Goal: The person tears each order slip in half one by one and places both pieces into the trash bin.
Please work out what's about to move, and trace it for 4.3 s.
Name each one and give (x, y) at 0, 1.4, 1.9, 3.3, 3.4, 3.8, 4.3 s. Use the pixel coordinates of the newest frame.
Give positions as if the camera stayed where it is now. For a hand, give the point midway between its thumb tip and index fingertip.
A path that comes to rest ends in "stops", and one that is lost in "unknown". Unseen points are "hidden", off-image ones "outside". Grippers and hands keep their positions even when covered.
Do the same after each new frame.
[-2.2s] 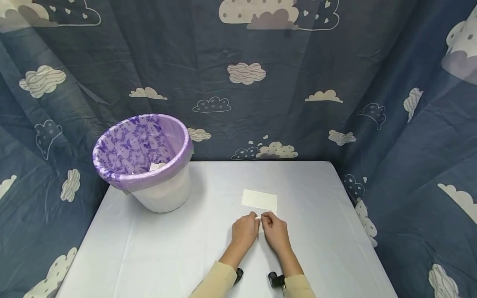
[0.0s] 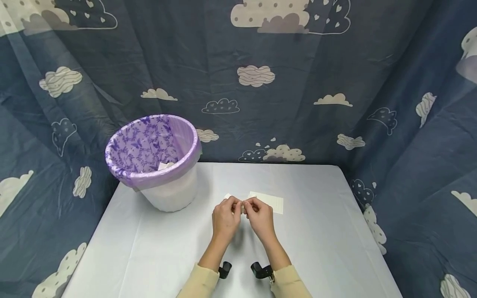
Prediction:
white paper order slip: (241, 204) (241, 192) (242, 192) (260, 190) (260, 190) (254, 184) (234, 159)
left hand: (248, 202) (244, 192) (240, 191) (236, 191) (236, 190) (234, 184) (209, 161)
right hand: (251, 203) (252, 191) (257, 187) (270, 189) (270, 189) (263, 183) (242, 160)

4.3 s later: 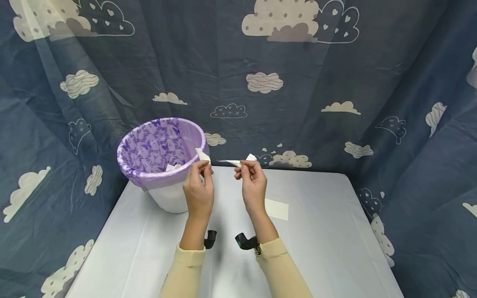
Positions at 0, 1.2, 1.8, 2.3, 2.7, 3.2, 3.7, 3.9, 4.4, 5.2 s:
left hand: (215, 163) (178, 153) (229, 176) (254, 193) (261, 199) (269, 200) (274, 199) (273, 199) (274, 200) (273, 204)
right hand: (248, 164) (194, 157) (253, 181) (273, 198) (279, 204) (282, 205) (281, 201) (281, 202) (280, 202) (275, 204)

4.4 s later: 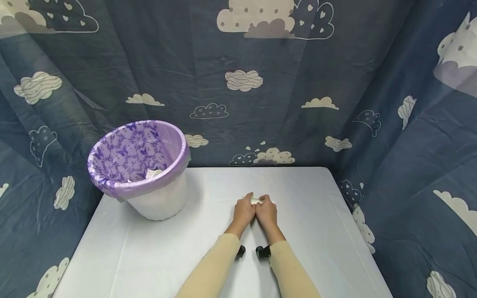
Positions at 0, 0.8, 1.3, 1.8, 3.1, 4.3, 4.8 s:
white paper order slip: (256, 202) (254, 208) (247, 202) (240, 198) (232, 197) stops
left hand: (260, 198) (259, 203) (252, 199) (245, 193) (237, 190) (236, 189) (233, 188)
right hand: (266, 200) (262, 202) (255, 198) (249, 191) (241, 188) (239, 192) (238, 195)

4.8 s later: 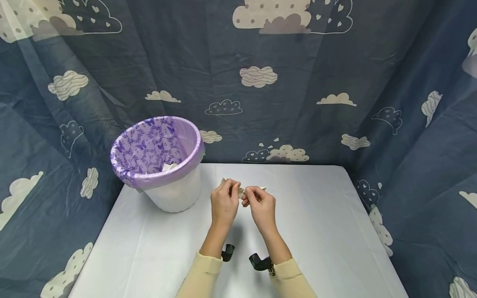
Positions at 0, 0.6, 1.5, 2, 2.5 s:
white paper order slip: (242, 191) (241, 191) (267, 188) (268, 180) (235, 145)
left hand: (245, 184) (241, 183) (235, 183) (236, 178) (208, 155)
right hand: (250, 190) (252, 192) (264, 191) (263, 185) (235, 157)

